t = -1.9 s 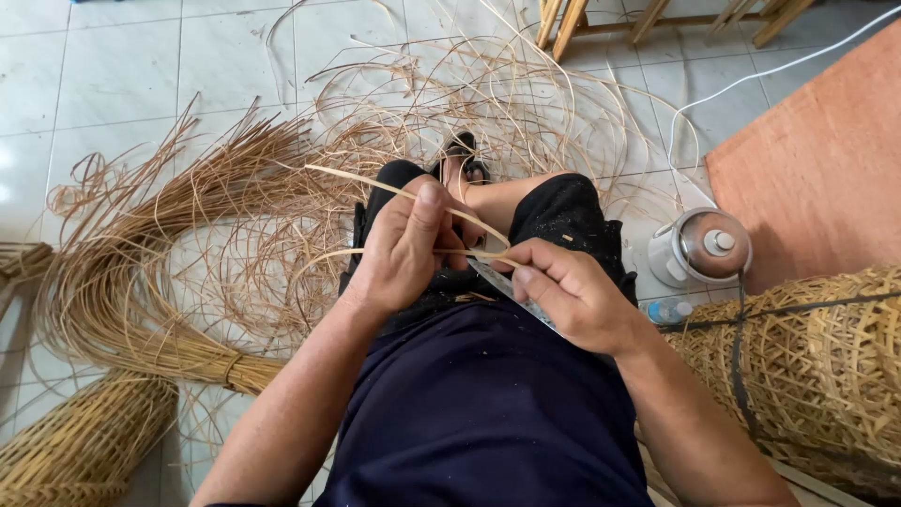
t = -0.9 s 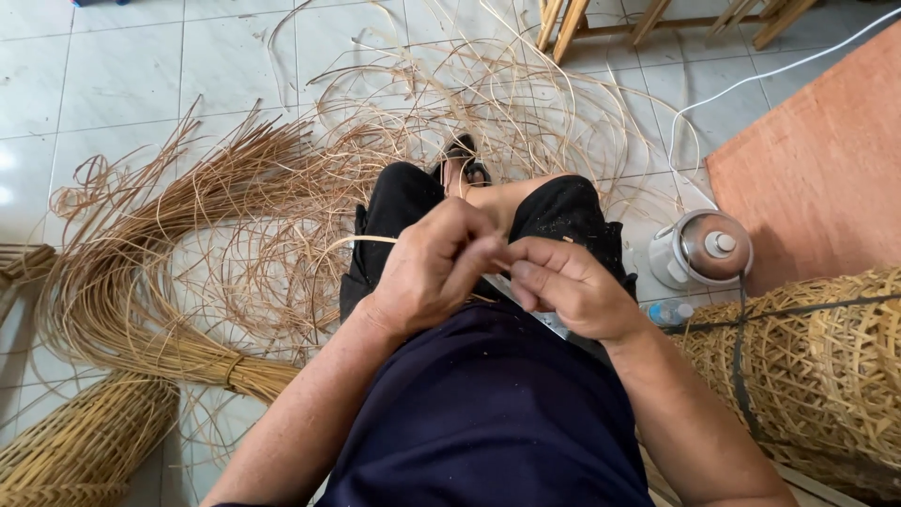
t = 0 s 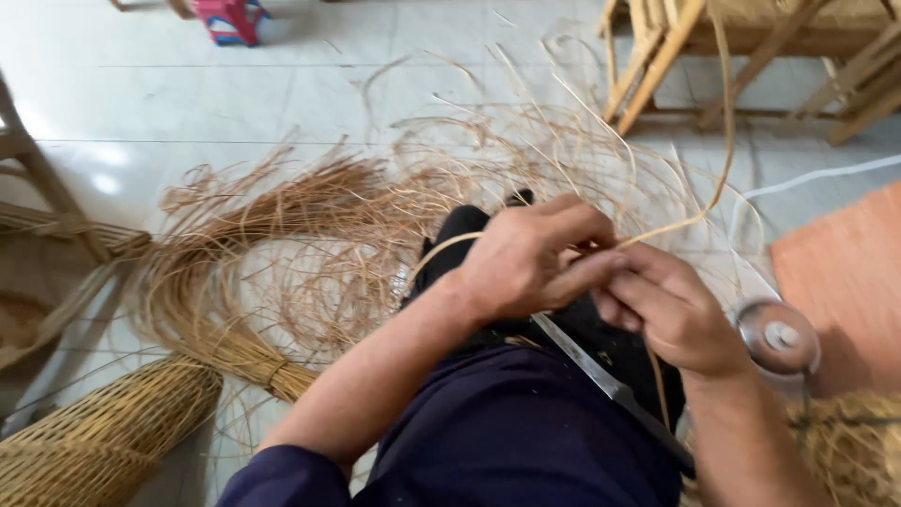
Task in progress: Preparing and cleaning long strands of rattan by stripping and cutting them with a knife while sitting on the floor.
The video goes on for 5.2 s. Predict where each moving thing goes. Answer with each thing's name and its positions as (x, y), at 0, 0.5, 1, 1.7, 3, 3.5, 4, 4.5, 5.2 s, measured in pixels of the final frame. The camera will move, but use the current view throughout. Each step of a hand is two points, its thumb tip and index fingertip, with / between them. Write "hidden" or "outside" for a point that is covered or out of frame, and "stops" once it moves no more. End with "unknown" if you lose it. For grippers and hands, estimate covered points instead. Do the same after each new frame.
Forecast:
long pale rattan strand: (617, 246) (581, 271) (569, 258) (547, 272) (548, 296) (550, 280) (548, 281) (543, 263) (555, 285)
left hand: (622, 262)/(607, 245) (572, 288)/(557, 270) (564, 258)/(561, 253) (551, 236)/(548, 240) (515, 253)/(519, 262) (541, 290)/(544, 284) (520, 297)/(524, 292) (538, 263)/(544, 258) (525, 294)/(540, 289)
right hand: (619, 270)/(602, 287) (580, 290)/(564, 298) (574, 264)/(556, 288) (553, 282)/(546, 287) (587, 304)/(571, 317) (570, 288)/(553, 297) (590, 285)/(584, 308) (555, 292)/(544, 291) (590, 286)/(569, 285)

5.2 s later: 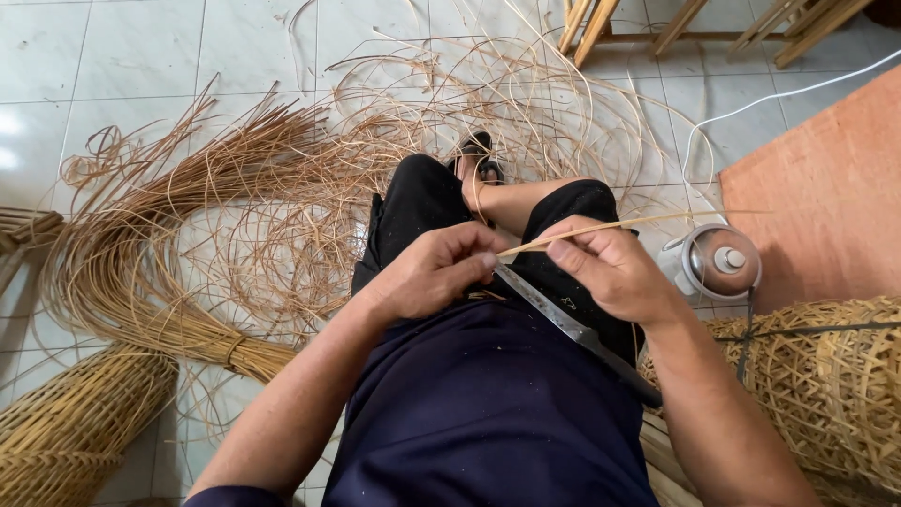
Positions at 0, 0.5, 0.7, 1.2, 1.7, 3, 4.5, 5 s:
steel knife with dark handle: (577, 331) (577, 331) (577, 331) (577, 331) (577, 331) (560, 246) (522, 288) (517, 287)
long pale rattan strand: (518, 249) (516, 256) (523, 256) (519, 263) (517, 256) (532, 270) (513, 259) (483, 224)
left hand: (488, 261)/(504, 255) (482, 272)/(491, 266) (502, 277)/(508, 270) (495, 270)/(501, 266) (487, 267)/(491, 268) (508, 288)/(513, 282) (503, 275)/(506, 278) (471, 248)/(476, 248)
right hand: (554, 247)/(533, 248) (557, 246)/(539, 260) (552, 251)/(532, 260) (555, 272)/(532, 273) (581, 262)/(573, 244) (565, 239)/(541, 235) (534, 298)/(516, 265) (535, 307)/(516, 278)

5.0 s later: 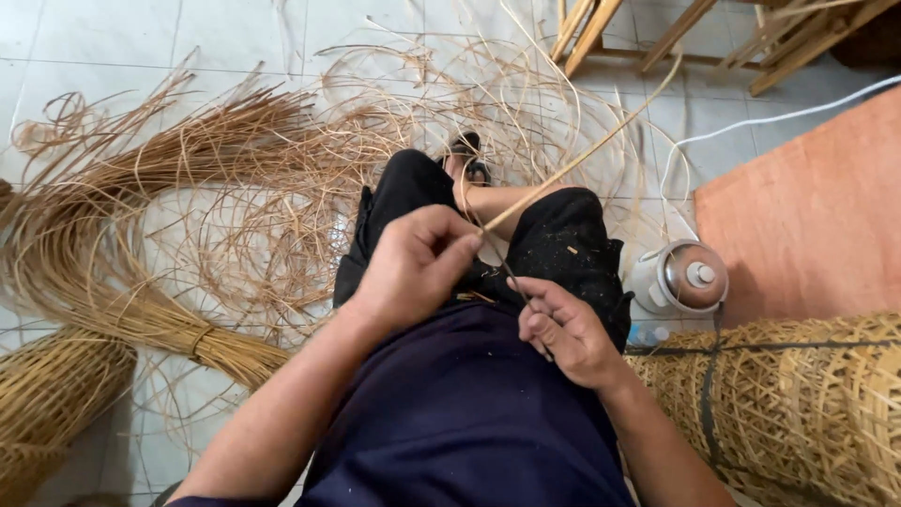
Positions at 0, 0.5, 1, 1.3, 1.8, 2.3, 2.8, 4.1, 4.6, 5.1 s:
steel knife with dark handle: (522, 293) (548, 334) (539, 326) stops
long pale rattan strand: (487, 228) (453, 215) (502, 269) (507, 283) (506, 296) (492, 287) (486, 280) (495, 268) (463, 288) (478, 285)
short bent rattan offcut: hidden hidden hidden hidden hidden hidden (541, 250) (543, 216) (603, 235) hidden
left hand: (473, 251)/(478, 251) (436, 231)/(447, 221) (483, 283)/(499, 278) (497, 294)/(506, 294) (503, 304)/(514, 304) (478, 298)/(492, 296) (450, 293)/(464, 294) (471, 279)/(476, 274) (413, 307)/(415, 304) (435, 300)/(445, 291)
right hand: (531, 313)/(512, 283) (552, 353)/(558, 315) (516, 264)/(508, 261) (531, 273)/(514, 266) (505, 291)/(531, 291) (504, 289)/(505, 291) (550, 227)/(545, 242) (515, 243)/(508, 258) (686, 156)/(661, 168) outside/(649, 40)

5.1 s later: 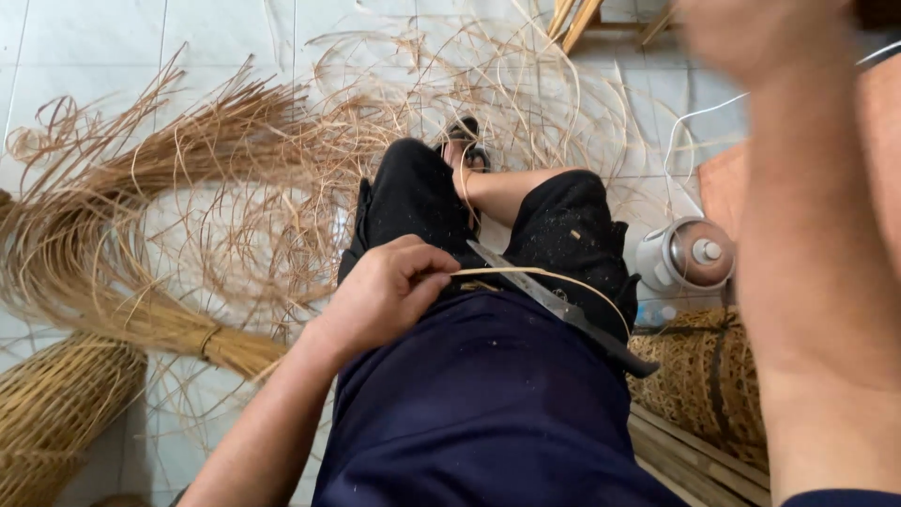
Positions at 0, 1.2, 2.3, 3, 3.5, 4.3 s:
long pale rattan strand: (486, 270) (500, 242) (482, 283) (503, 258) (517, 233) (507, 267)
left hand: (442, 285)/(452, 276) (484, 243)/(487, 238) (468, 261)/(482, 282) (490, 251)/(483, 241) (522, 240)/(516, 236) (486, 254)/(468, 271)
right hand: outside/(663, 17) (526, 260)/(508, 255) (493, 285)/(477, 293) (516, 261)/(507, 282) (525, 250)/(503, 253) (536, 263)/(532, 278)

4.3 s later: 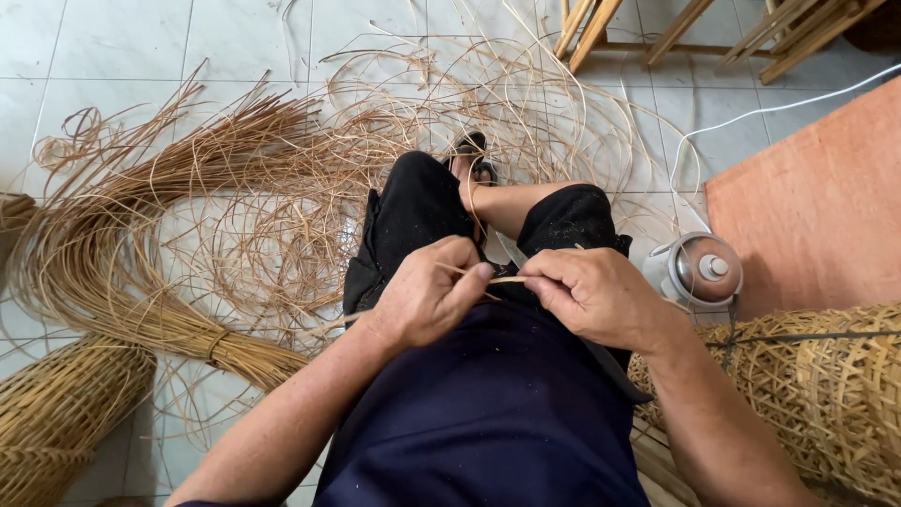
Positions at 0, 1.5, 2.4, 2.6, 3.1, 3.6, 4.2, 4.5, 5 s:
long pale rattan strand: (507, 279) (493, 287) (505, 291) (500, 295) (505, 302) (486, 293) (493, 275) (497, 282) (493, 291)
left hand: (486, 267)/(469, 284) (409, 238)/(418, 268) (505, 305)/(496, 287) (498, 283)/(491, 287) (476, 301)/(477, 283) (450, 254)/(461, 262) (469, 286)/(469, 291) (484, 289)/(482, 282) (471, 283)/(470, 275)
right hand: (535, 275)/(532, 290) (560, 289)/(560, 303) (515, 300)/(525, 320) (511, 296)/(512, 314) (533, 300)/(534, 319) (519, 298)/(514, 309) (524, 280)/(510, 275) (518, 286)/(502, 278) (525, 301)/(506, 291)

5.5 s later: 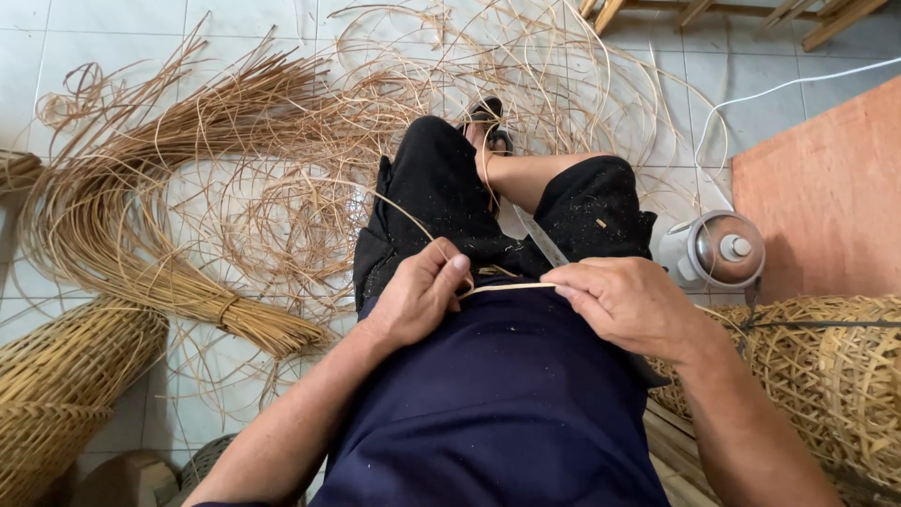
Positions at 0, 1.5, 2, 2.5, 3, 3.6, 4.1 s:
long pale rattan strand: (507, 286) (556, 264) (729, 256) (716, 211) (646, 152) (525, 68) (665, 103)
left hand: (460, 259)/(465, 275) (399, 241)/(381, 187) (264, 129)/(279, 120) unknown
right hand: (570, 284)/(550, 288) (598, 272)/(581, 267) (733, 268)/(714, 266) (737, 219)/(711, 215) (716, 194)/(692, 191) (724, 192)/(703, 184) (735, 132)/(702, 145)

